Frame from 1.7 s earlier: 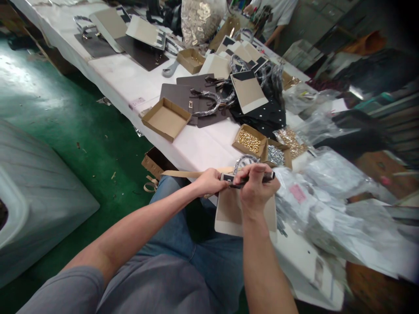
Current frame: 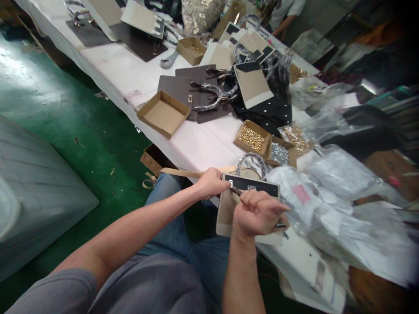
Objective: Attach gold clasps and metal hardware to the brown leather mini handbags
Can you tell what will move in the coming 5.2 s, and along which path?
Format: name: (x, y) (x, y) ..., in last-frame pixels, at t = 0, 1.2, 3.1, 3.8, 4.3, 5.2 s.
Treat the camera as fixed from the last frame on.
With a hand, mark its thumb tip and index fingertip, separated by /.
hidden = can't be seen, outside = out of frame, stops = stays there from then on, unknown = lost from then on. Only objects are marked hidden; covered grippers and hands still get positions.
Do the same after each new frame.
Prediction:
brown leather handbag panel with beige lining and wrapped handle: (249, 209) (249, 210) (252, 214) (257, 214) (254, 212) (253, 209)
black metal hand tool: (257, 208) (256, 189) (261, 185) (275, 204) (263, 196) (258, 187)
right hand: (282, 203)/(256, 215) (258, 166)/(239, 184) (261, 160)/(248, 181) (275, 182)/(262, 203) (260, 171)/(251, 193) (257, 163)/(246, 185)

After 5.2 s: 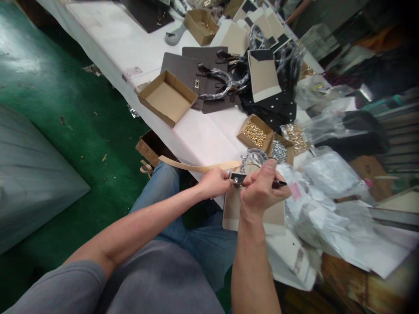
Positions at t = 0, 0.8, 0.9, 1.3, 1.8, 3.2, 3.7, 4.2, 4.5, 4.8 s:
brown leather handbag panel with beige lining and wrapped handle: (255, 204) (265, 207) (265, 208) (266, 208) (264, 203) (264, 204) (268, 208) (276, 220) (296, 227) (316, 256)
black metal hand tool: (268, 184) (307, 188) (301, 186) (299, 181) (284, 173) hidden (321, 193) (311, 237) (313, 246) (315, 249)
left hand: (233, 182)/(227, 189) (248, 177)/(241, 184) (247, 177)/(241, 184) (245, 176)/(236, 179) (243, 176)/(236, 179) (243, 177)/(237, 178) (245, 177)/(236, 181) (271, 201)/(261, 197) (321, 261)/(303, 248) outside/(320, 303)
right hand: (271, 160)/(255, 181) (330, 164)/(305, 187) (324, 161)/(301, 184) (308, 155)/(289, 177) (292, 150)/(270, 170) unknown

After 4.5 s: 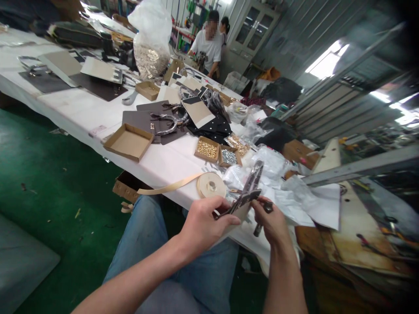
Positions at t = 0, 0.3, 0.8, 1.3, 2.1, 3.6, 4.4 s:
brown leather handbag panel with beige lining and wrapped handle: (238, 208) (252, 223) (254, 229) (246, 224) (203, 195) (200, 196) (199, 197)
black metal hand tool: (262, 220) (263, 221) (266, 222) (268, 224) (252, 188) hidden (313, 236)
left hand: (241, 221)/(231, 216) (253, 249)/(245, 248) (257, 260)/(250, 261) (240, 232)/(237, 233) (191, 174)/(182, 177) (211, 188)/(216, 178) (210, 189)/(215, 178)
right hand: (252, 200)/(254, 197) (256, 206)/(259, 204) unknown

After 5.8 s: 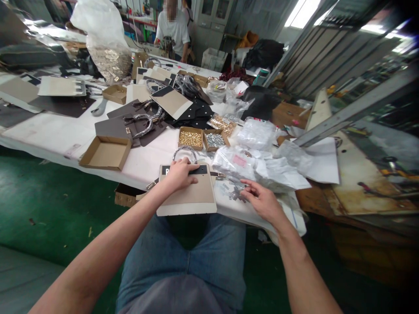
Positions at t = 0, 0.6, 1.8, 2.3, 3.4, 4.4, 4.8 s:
brown leather handbag panel with beige lining and wrapped handle: (187, 189) (187, 189) (189, 196) (189, 195) (190, 199) stops
small silver metal backing plate: (247, 187) (212, 173) hidden hidden hidden (207, 181) (208, 182)
left hand: (197, 180)/(200, 166) (197, 180)/(199, 165) (201, 182)/(204, 170) (201, 177)/(203, 172) (203, 183)/(209, 178) (202, 184)/(203, 175) (202, 184)/(204, 176)
right hand: (242, 191)/(240, 182) (221, 175)/(214, 175) (207, 180)/(204, 177) (205, 182)/(203, 177) (209, 188)/(206, 180) stops

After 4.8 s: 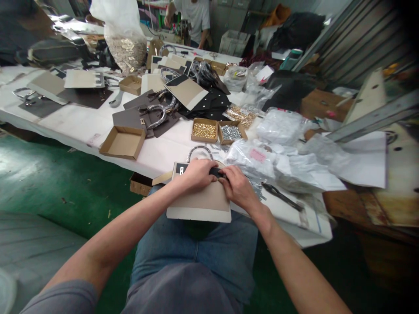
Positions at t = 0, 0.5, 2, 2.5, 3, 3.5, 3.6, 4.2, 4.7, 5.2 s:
right hand: (222, 179)/(218, 174) (230, 172)/(225, 168) (222, 181)/(220, 173) (226, 179)/(219, 172) (224, 180)/(218, 173) (227, 181)/(218, 174) (226, 179)/(219, 174) (221, 180)/(217, 175) stops

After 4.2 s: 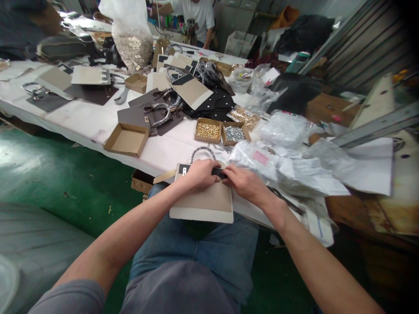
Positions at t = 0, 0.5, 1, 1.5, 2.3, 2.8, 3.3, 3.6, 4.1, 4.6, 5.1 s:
left hand: (218, 178)/(220, 169) (218, 178)/(220, 168) (218, 178)/(219, 169) (216, 180)/(219, 170) (218, 169)/(218, 170) stops

